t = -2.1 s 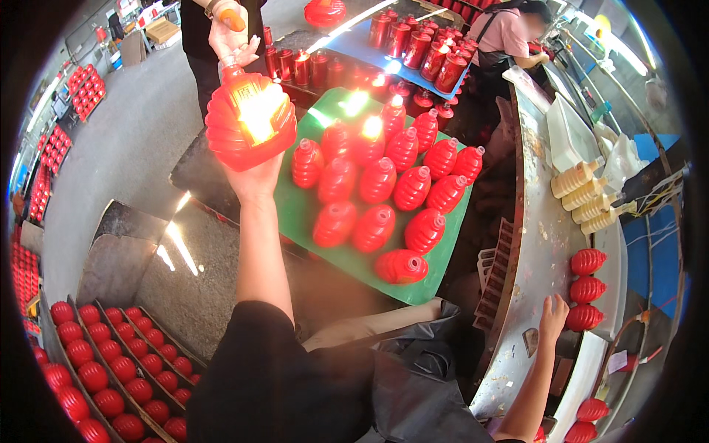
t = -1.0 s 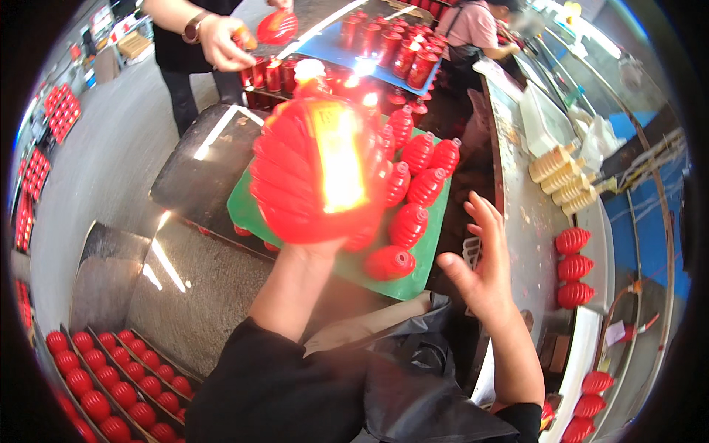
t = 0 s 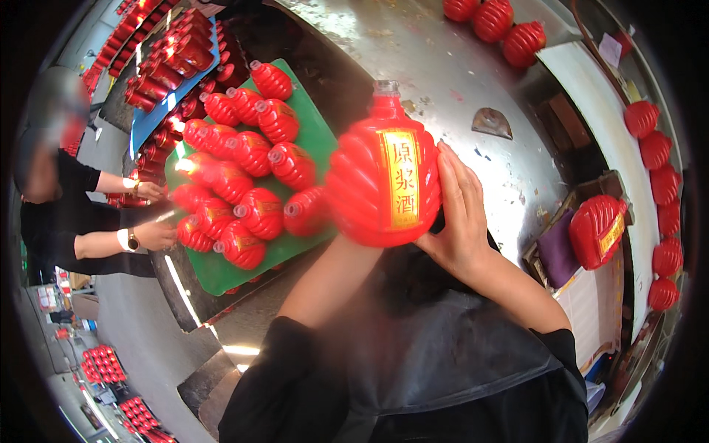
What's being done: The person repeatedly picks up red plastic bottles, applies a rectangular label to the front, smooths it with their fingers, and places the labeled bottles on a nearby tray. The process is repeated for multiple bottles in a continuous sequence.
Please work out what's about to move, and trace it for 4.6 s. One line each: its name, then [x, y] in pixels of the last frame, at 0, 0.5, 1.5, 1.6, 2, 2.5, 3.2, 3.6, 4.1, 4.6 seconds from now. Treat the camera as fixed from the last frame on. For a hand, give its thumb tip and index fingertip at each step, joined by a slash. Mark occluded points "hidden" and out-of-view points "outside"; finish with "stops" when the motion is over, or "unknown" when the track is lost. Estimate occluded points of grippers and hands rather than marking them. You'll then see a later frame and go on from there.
red ribbed bottle with gold label: [383, 179] [409, 169] [395, 175] [392, 174] [385, 171] [379, 172] [366, 174] [364, 176] [361, 168] [361, 167]
flat brown scraper: [492, 123] [492, 123] [492, 123] [480, 124] [489, 125] [447, 135] [428, 160] [377, 140] [381, 211] [425, 157]
left hand: [384, 156]/[411, 133] [427, 159]/[442, 141] [431, 174]/[430, 140] [427, 173]/[426, 139] [421, 170]/[419, 136] [416, 166]/[412, 134] [403, 166]/[397, 130] [403, 157]/[400, 133] [347, 147]/[376, 124] [355, 146]/[377, 137]
right hand: [406, 220]/[441, 153] [430, 215]/[468, 148] [473, 128]/[476, 102] [476, 128]/[477, 103] [494, 125]/[498, 110] [456, 134]/[458, 103] [439, 152]/[443, 129] [424, 155]/[416, 142] [402, 252]/[387, 235] [448, 153]/[457, 129]

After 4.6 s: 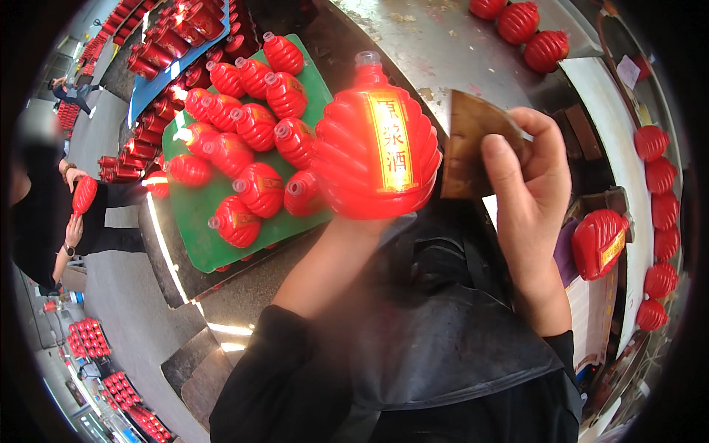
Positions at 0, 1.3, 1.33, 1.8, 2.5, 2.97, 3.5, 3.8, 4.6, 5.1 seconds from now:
red ribbed bottle with gold label: [376, 150] hidden hidden hidden [363, 163] [369, 160] [368, 178] [371, 185] [363, 158] [353, 148]
flat brown scraper: [474, 144] [443, 168] [442, 165] [431, 158] [430, 158] [421, 188] [423, 166] [432, 160] [422, 140] [392, 222]
right hand: [480, 145]/[489, 122] [443, 141]/[446, 121] [443, 140]/[445, 119] [436, 135]/[434, 115] [431, 136]/[437, 110] [432, 178]/[439, 145] [439, 153]/[430, 120] [437, 132]/[437, 108] [434, 159]/[431, 134] [402, 247]/[388, 240]

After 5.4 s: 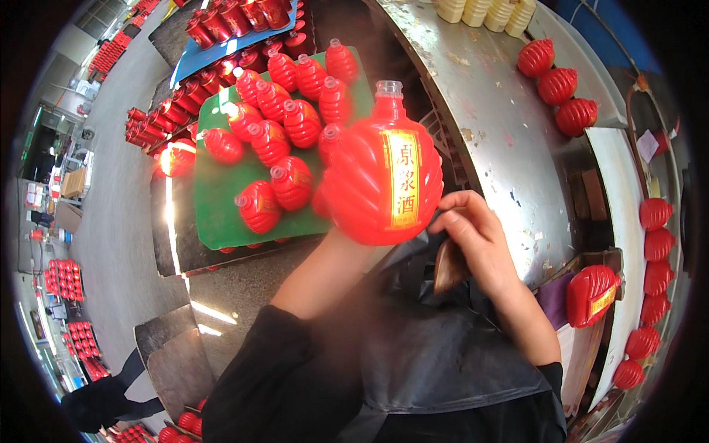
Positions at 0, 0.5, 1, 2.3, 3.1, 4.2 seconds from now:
red ribbed bottle with gold label: [383, 178] [379, 184] [314, 221] [215, 185] stops
flat brown scraper: [449, 266] [434, 261] [388, 269] [478, 232] [472, 247] [478, 261]
red ribbed bottle with gold label: [223, 145] [223, 145] [223, 145] [232, 148] [250, 117] [314, 102]
left hand: [367, 150]/[402, 135] [332, 169]/[363, 139] [288, 190]/[295, 179] [223, 134]/[215, 139] [209, 71]/[218, 59] [274, 40]/[284, 32]
right hand: [446, 213]/[436, 204] [413, 223]/[393, 191] [349, 244]/[354, 179] [458, 193]/[450, 196] [450, 207]/[443, 207] [462, 223]/[452, 223]

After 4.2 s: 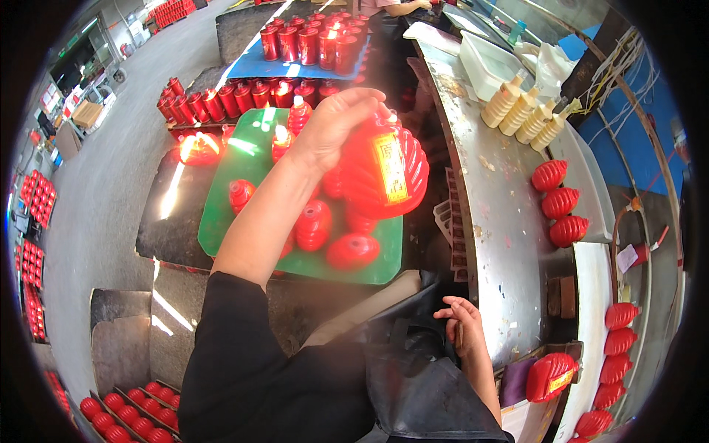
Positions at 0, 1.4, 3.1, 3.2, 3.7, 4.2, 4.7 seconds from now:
flat brown scraper: [459, 336] [485, 342] [517, 417] [516, 416] [515, 410] [514, 409] [517, 416]
red ribbed bottle with gold label: [382, 168] [244, 145] hidden hidden hidden hidden hidden
left hand: [375, 101]/[383, 98] [234, 111]/[227, 106] [551, 370]/[561, 358] [551, 370]/[561, 357] [543, 376]/[563, 357] [547, 368]/[563, 354] [549, 368]/[560, 353]
right hand: [454, 302]/[444, 300] [483, 309]/[474, 306] [541, 393]/[547, 389] [541, 393]/[547, 389] [543, 385]/[548, 388] [541, 385]/[547, 388] [547, 391]/[551, 385]

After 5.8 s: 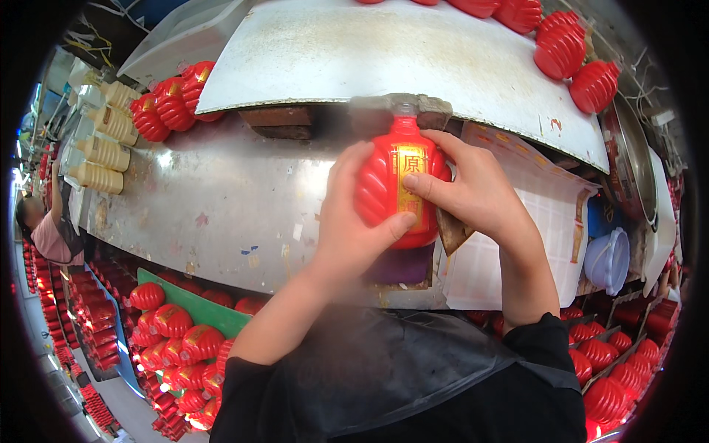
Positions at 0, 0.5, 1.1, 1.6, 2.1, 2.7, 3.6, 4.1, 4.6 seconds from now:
flat brown scraper: [452, 229] [451, 230] [474, 175] [396, 223] [396, 255] [432, 123] [441, 154] [402, 252] [424, 153]
red ribbed bottle with gold label: [403, 188] [404, 189] [402, 187] [403, 183] [404, 181] [405, 189] [403, 189] [404, 187] [409, 204]
left hand: [411, 217]/[366, 149] [409, 218]/[368, 150] [406, 217]/[363, 150] [373, 190]/[365, 146] [375, 190]/[358, 139] [403, 146]/[387, 134] [393, 133]/[389, 130] [378, 130]/[387, 128] [380, 147]/[389, 138]
right hand: [410, 180]/[426, 139] [409, 180]/[426, 140] [458, 120]/[443, 121] [417, 240]/[409, 237] [418, 260]/[410, 259] [442, 117]/[434, 97] [446, 166]/[439, 147] [414, 258]/[406, 253] [438, 157]/[433, 124]

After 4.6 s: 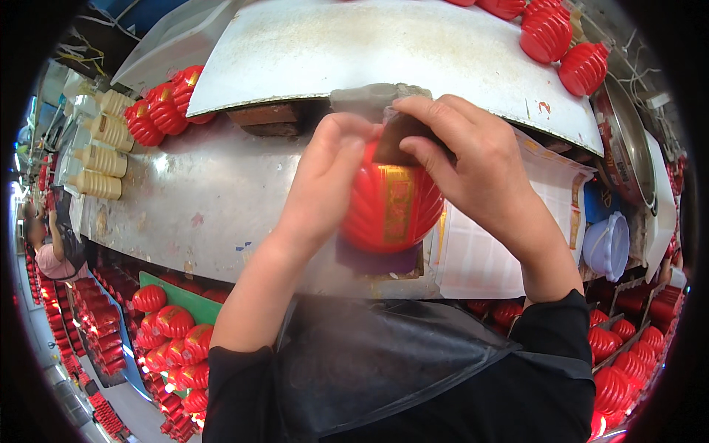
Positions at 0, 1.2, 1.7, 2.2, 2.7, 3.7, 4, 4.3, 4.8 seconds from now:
flat brown scraper: [401, 141] [392, 160] [389, 191] [405, 213] [417, 152] [437, 112] [390, 60] [380, 42] [337, 42]
red ribbed bottle with gold label: [392, 193] [388, 184] [385, 176] [388, 180] [392, 193] [240, 278] [140, 380] [168, 418] [185, 416]
left hand: [360, 138]/[370, 128] [360, 127]/[368, 123] [358, 119]/[368, 117] [366, 121]/[369, 115] [368, 145]/[373, 120] [168, 287]/[173, 287] [121, 379]/[129, 386] [150, 422]/[157, 425] [169, 423]/[177, 427]
right hand: [416, 144]/[408, 111] [420, 173]/[412, 161] [420, 199]/[416, 202] [422, 237]/[413, 231] [427, 150]/[423, 117] [439, 91]/[430, 66] [396, 46]/[384, 33] [374, 23]/[367, 18] [324, 19]/[322, 20]

